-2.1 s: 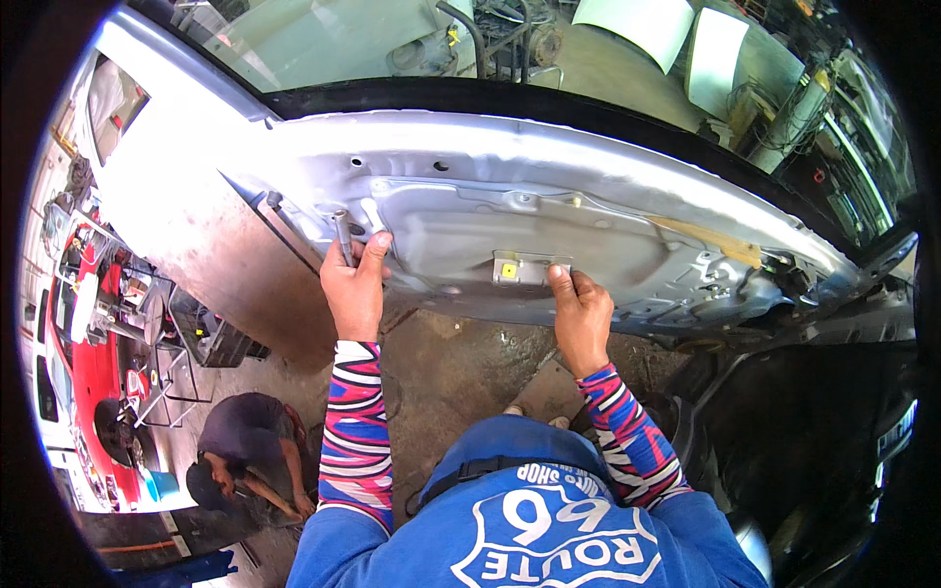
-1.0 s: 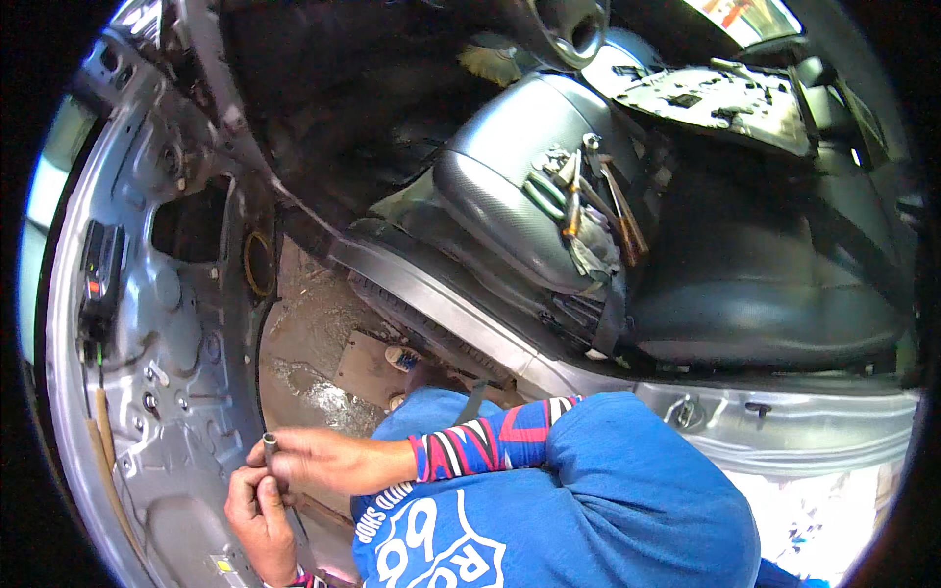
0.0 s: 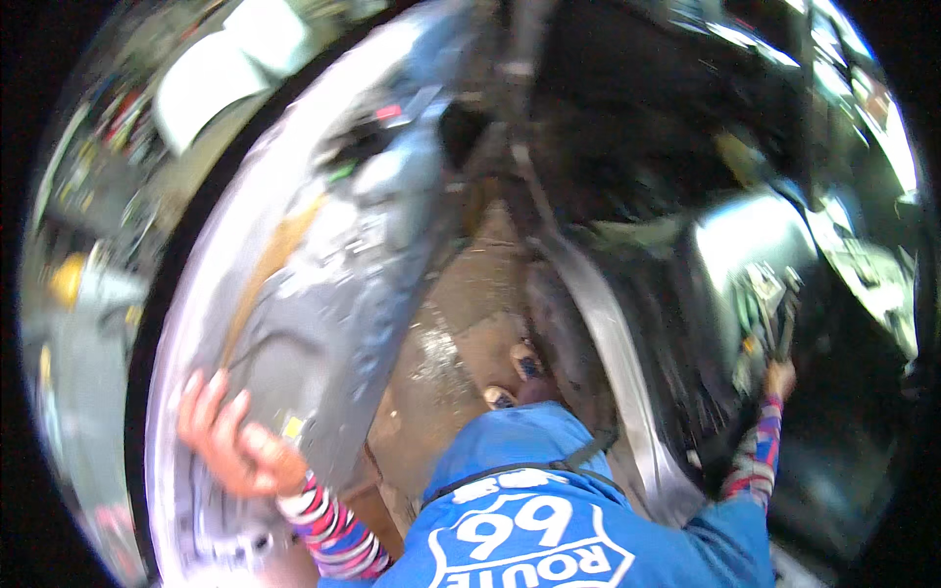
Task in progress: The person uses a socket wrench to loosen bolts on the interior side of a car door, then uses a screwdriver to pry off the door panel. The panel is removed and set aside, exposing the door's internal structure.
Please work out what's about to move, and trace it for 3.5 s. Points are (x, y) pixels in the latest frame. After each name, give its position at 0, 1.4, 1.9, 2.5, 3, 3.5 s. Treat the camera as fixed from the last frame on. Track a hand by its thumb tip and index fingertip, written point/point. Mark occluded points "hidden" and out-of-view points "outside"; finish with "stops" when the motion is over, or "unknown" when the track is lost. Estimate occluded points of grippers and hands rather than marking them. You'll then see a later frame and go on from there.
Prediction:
orange-handled forked screwdriver: (785, 329) (257, 549) (356, 514) (347, 538) (327, 548) (308, 549)
left hand: (244, 427)/(236, 394) outside (368, 553)/(358, 541) (372, 564)/(353, 562) (357, 569)/(336, 573) (328, 578)/(310, 576)
right hand: (773, 363)/(781, 360) (304, 301)/(329, 241) (376, 303)/(380, 280) (335, 337)/(375, 337) (332, 343)/(370, 334) (335, 335)/(366, 339)

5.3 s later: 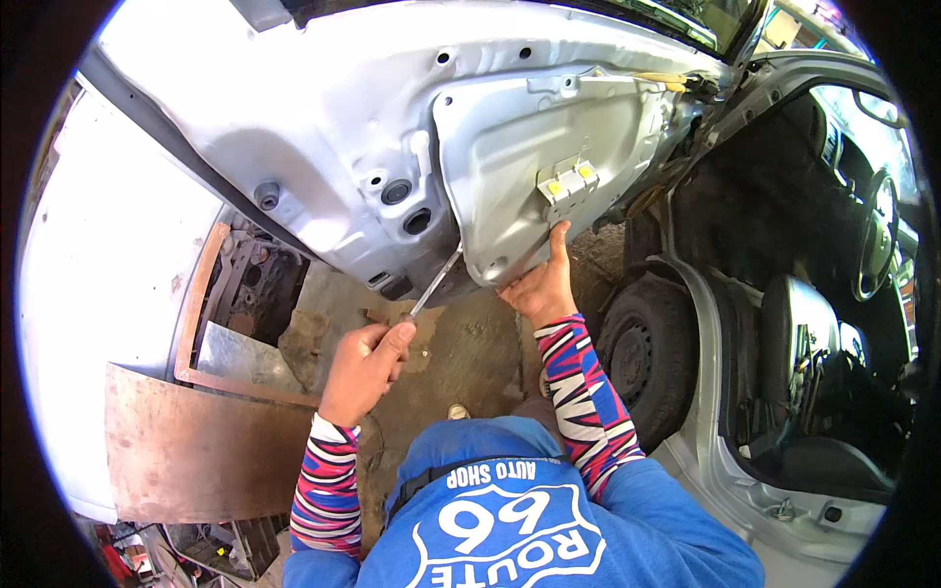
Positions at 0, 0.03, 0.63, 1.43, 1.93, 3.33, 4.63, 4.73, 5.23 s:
orange-handled forked screwdriver: (416, 310) (413, 309) (377, 276) (577, 68) (558, 48) (586, 44) (600, 52) (632, 56) (671, 55)
gray metal door panel with yellow clips: (544, 162) (545, 160) (544, 165) (529, 166) (510, 162) stops
left hand: (408, 323)/(399, 363) (406, 325)/(391, 361) (368, 291)/(351, 311) (539, 93)/(567, 51) (532, 60)/(548, 30) (558, 50)/(574, 24) outside outside outside/(700, 22)
right hand: (572, 222)/(514, 231) (572, 223)/(517, 230) (581, 260)/(544, 239) (536, 253)/(507, 229) (526, 249)/(496, 227) (560, 240)/(511, 211) stops

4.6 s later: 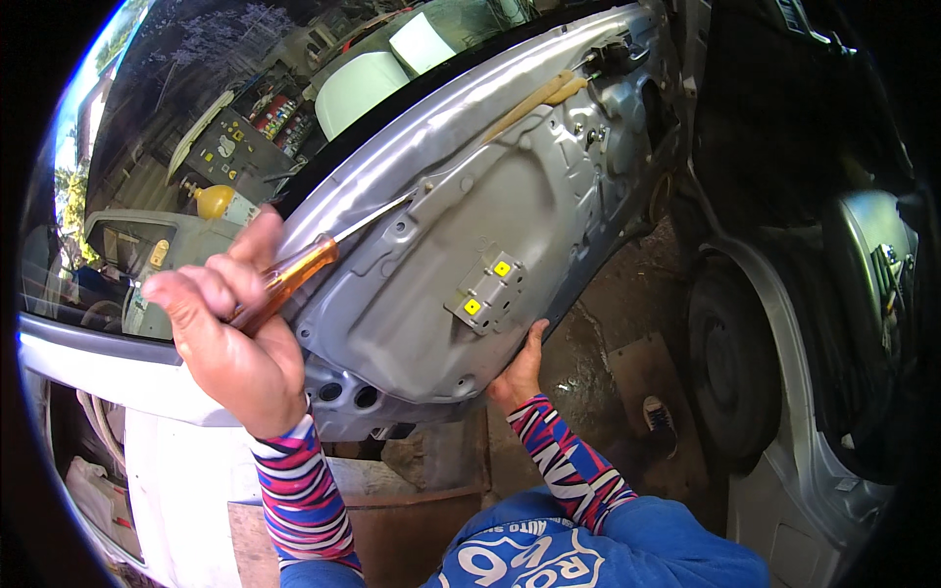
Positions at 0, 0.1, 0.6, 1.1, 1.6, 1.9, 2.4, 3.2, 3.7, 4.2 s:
orange-handled forked screwdriver: (326, 245) (336, 235) (324, 233) (307, 230) (365, 202) (382, 196) (425, 207) (330, 201) (305, 214) (273, 271)
gray metal door panel with yellow clips: (459, 268) (431, 272) (342, 311) (325, 296) (435, 276) (462, 253) (499, 246) (420, 248) (299, 256) (278, 270)
left hand: (145, 281)/(221, 302) (142, 259)/(214, 307) (245, 118)/(262, 222) (150, 245)/(210, 317) (237, 110)/(310, 183) (216, 166)/(297, 206) (253, 193)/(321, 301) (122, 211)/(177, 288) (155, 237)/(195, 300) (183, 384)/(252, 406)
right hand: (548, 318)/(502, 305) (548, 318)/(502, 306) (548, 317)/(503, 304) (550, 318)/(507, 305) (549, 318)/(504, 303) (548, 319)/(504, 303) (544, 317)/(504, 305) (550, 318)/(521, 317) (553, 317)/(524, 316) (556, 315)/(532, 316)

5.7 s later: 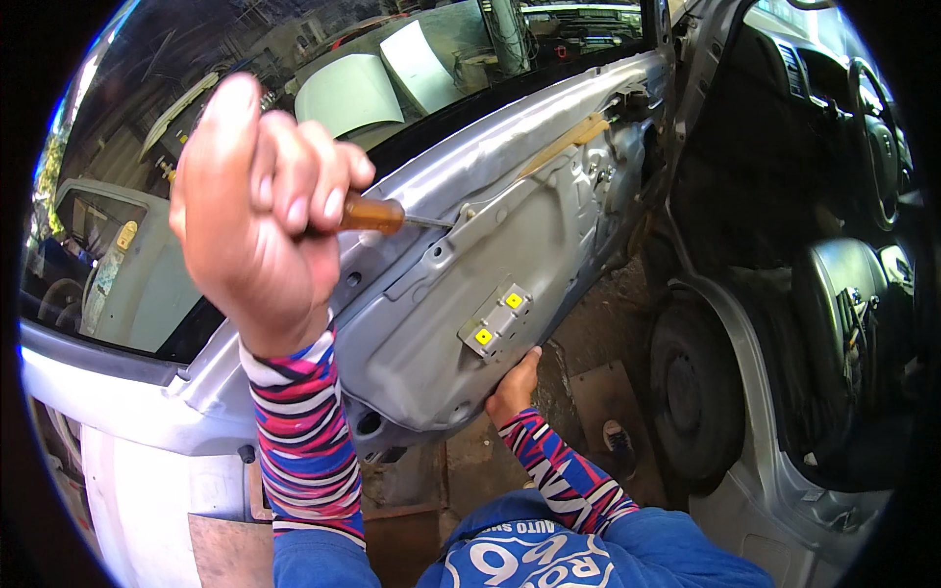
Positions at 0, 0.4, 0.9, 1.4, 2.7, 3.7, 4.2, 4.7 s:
orange-handled forked screwdriver: (391, 218) (409, 204) (435, 186) (463, 167) (600, 78) (515, 367) (508, 348) (498, 353)
gray metal door panel with yellow clips: (470, 298) (502, 315) (543, 335) (584, 268) (555, 219) (540, 238) (508, 259) (501, 270)
left hand: (231, 81)/(251, 199) (658, 285)/(615, 270) (393, 300)/(386, 323) outside/(320, 94) (743, 82)/(580, 140) (561, 396)/(502, 377) (548, 375)/(488, 358) (536, 377)/(477, 358)
right hand: (539, 346)/(510, 343) (533, 345)/(500, 342) (574, 301)/(557, 302) (592, 195)/(591, 207) (558, 142)/(565, 172) (557, 151)/(555, 169) (554, 177)/(556, 169) (555, 179)/(560, 170)

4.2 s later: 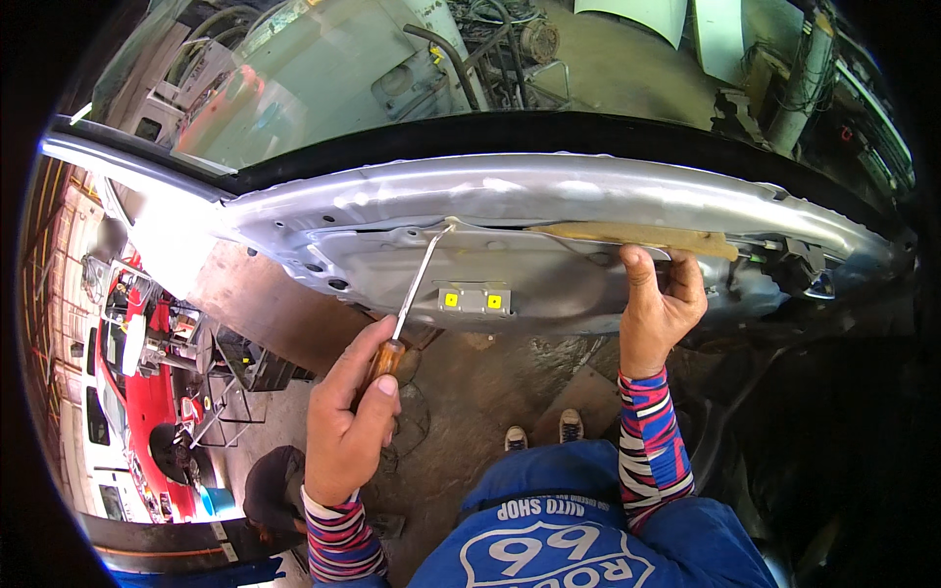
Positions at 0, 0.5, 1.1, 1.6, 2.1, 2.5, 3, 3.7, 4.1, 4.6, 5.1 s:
orange-handled forked screwdriver: (397, 335) (379, 333) (415, 293) (343, 298) (350, 262) (446, 223) (448, 216) (367, 274) (370, 269) (381, 233) (311, 198)
gray metal door panel with yellow clips: (478, 276) (480, 275) (474, 276) (480, 274) (479, 281) (479, 277) (469, 346) (522, 375) (501, 407) (471, 462) (478, 518)
left hand: (388, 378)/(385, 326) (369, 372)/(372, 320) (405, 397)/(395, 313) (303, 368)/(297, 323) (287, 296)/(295, 263) (393, 206)/(361, 215) (427, 163)/(392, 167) (336, 306)/(334, 288) (354, 296)/(350, 270) (358, 263)/(374, 244) (318, 226)/(297, 176)
right hand: (626, 245)/(645, 237) (624, 247)/(644, 243) (624, 252)/(642, 254) (623, 256)/(641, 251) (618, 259)/(639, 252) (622, 257)/(640, 258) (577, 313)/(609, 305) (621, 352)/(650, 346) (647, 432)/(674, 437) (660, 507)/(671, 518) (648, 533)/(662, 545)

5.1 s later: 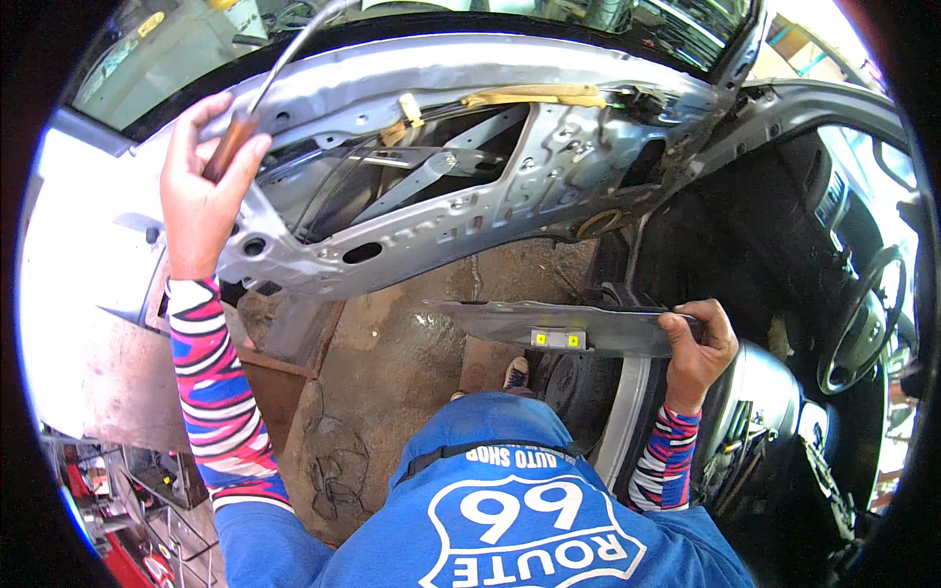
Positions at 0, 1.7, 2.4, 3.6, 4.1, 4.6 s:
orange-handled forked screwdriver: (250, 113) (216, 130) (207, 123) (205, 100) hidden hidden
gray metal door panel with yellow clips: (559, 325) (568, 360) (584, 365) (632, 341) (739, 324) (764, 459)
left hand: (258, 140)/(232, 97) (232, 157)/(220, 114) (225, 149)/(208, 115) (221, 130)/(205, 115) unknown
right hand: (662, 312)/(679, 318) (640, 361)/(661, 362) (637, 362)/(659, 364) (685, 341)/(702, 351) (808, 389)/(808, 400) unknown

